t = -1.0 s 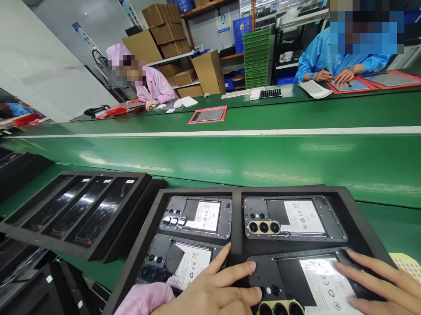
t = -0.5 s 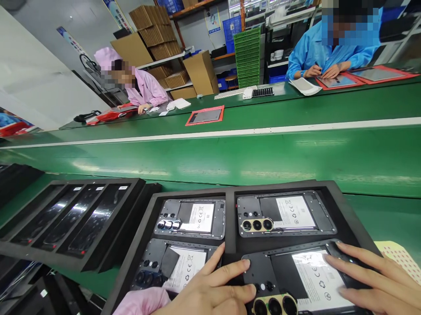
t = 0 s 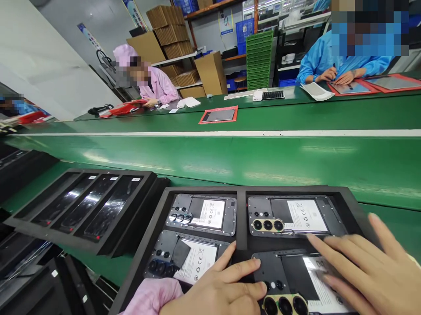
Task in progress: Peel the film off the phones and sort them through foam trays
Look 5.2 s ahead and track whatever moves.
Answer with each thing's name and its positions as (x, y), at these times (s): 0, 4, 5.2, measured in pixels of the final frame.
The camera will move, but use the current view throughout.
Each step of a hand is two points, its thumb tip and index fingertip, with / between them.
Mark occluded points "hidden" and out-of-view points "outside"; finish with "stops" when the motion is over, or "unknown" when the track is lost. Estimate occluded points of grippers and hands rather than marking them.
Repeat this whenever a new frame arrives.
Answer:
stack of dark phones: (299, 282) (299, 282) (313, 276)
right hand: (321, 260)/(296, 234) (289, 205)/(291, 201) (270, 273)/(296, 298)

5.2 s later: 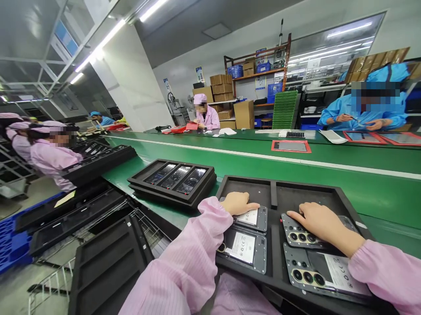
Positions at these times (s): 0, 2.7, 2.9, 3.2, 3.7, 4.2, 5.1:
stack of dark phones: (316, 234) (288, 226) (301, 225) (328, 239) (364, 245) outside outside
left hand: (259, 205)/(246, 204) (294, 243)/(284, 217) (302, 262)/(289, 213) (297, 263)/(298, 207) (351, 282)/(335, 196) outside/(308, 222) outside/(321, 237)

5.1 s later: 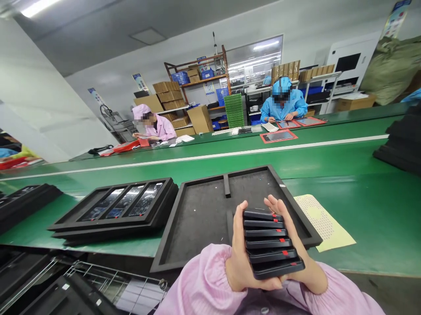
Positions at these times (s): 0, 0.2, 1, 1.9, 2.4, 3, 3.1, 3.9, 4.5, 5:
stack of dark phones: (270, 243) (269, 245) (254, 198) (246, 210) (245, 209) (247, 213) (248, 213) (248, 196) (259, 179) (263, 200)
left hand: (283, 296)/(243, 202) (288, 300)/(245, 203) (243, 168)/(248, 174) (239, 176)/(243, 178) (240, 175)/(246, 179) (242, 179)/(246, 180) (242, 179)/(246, 180) (238, 168)/(245, 171) (258, 196)/(246, 164) (267, 228)/(251, 182)
right hand: (282, 280)/(279, 202) (281, 277)/(279, 202) (251, 200)/(254, 181) (243, 186)/(243, 185) (246, 183)/(247, 185) (248, 196)/(249, 182) (249, 201)/(250, 184) (249, 200)/(242, 196) (260, 186)/(268, 156) (264, 219)/(265, 183)

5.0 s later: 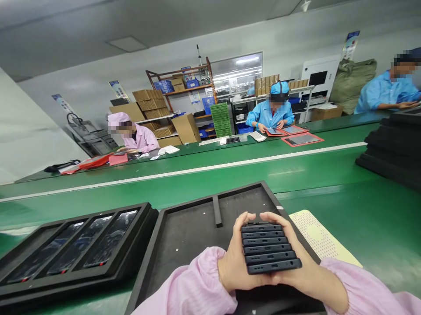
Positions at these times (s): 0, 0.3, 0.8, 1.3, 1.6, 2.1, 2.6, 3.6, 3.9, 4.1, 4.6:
stack of dark phones: (268, 248) (274, 266) (278, 275) (278, 276) (276, 275) (281, 284) (282, 283) (281, 285) (271, 246) (260, 209) (274, 244)
left hand: (279, 293)/(250, 219) (281, 296)/(256, 232) (278, 303)/(261, 240) (277, 304)/(260, 240) (275, 300)/(258, 238) (274, 293)/(263, 249) (280, 303)/(267, 248) (272, 292)/(265, 247) (276, 277)/(253, 215) (268, 221)/(243, 186) (288, 290)/(259, 225)
right hand: (275, 287)/(267, 220) (276, 307)/(272, 236) (274, 288)/(279, 247) (272, 288)/(277, 247) (271, 285)/(273, 244) (279, 292)/(280, 259) (278, 287)/(280, 258) (278, 288)/(281, 258) (267, 266)/(269, 217) (257, 214)/(262, 181) (288, 275)/(277, 224)

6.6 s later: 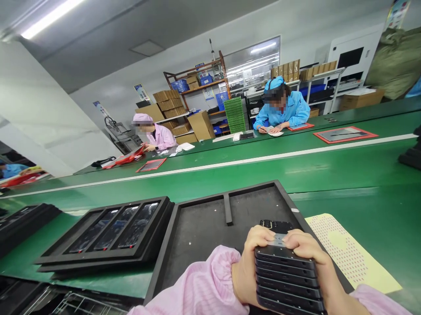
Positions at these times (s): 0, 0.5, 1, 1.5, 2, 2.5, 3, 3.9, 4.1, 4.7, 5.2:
stack of dark phones: (287, 273) (284, 269) (285, 268) (285, 266) (283, 267) (285, 270) (289, 269) (295, 259) (294, 259) (261, 247) (262, 238)
left hand: (287, 286)/(267, 246) (267, 256)/(264, 243) (265, 252)/(272, 241) (264, 258)/(266, 241) (277, 270)/(264, 237) (277, 278)/(266, 239) (292, 293)/(270, 235) (295, 286)/(278, 229) (286, 265)/(292, 244) (243, 245)/(263, 214) (241, 238)/(249, 211)
right hand: (287, 312)/(291, 255) (284, 243)/(285, 252) (290, 242)/(288, 256) (292, 241)/(288, 250) (278, 279)/(291, 249) (278, 295)/(295, 253) (289, 300)/(295, 248) (304, 298)/(298, 236) outside/(304, 240) (249, 201)/(249, 196) (250, 211)/(253, 214)

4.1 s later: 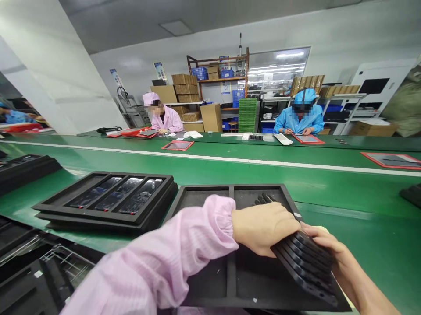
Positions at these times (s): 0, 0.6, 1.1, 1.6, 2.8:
stack of dark phones: (299, 252) (262, 239) (265, 231) (260, 226) (263, 229)
left hand: (288, 257)/(299, 239) (245, 234)/(270, 210) (244, 228)/(255, 205) (251, 213)/(255, 203) (253, 221)/(255, 207)
right hand: outside/(310, 238) (256, 196)/(256, 193) (258, 205)/(258, 209) (267, 212)/(257, 205) (264, 215)/(260, 207)

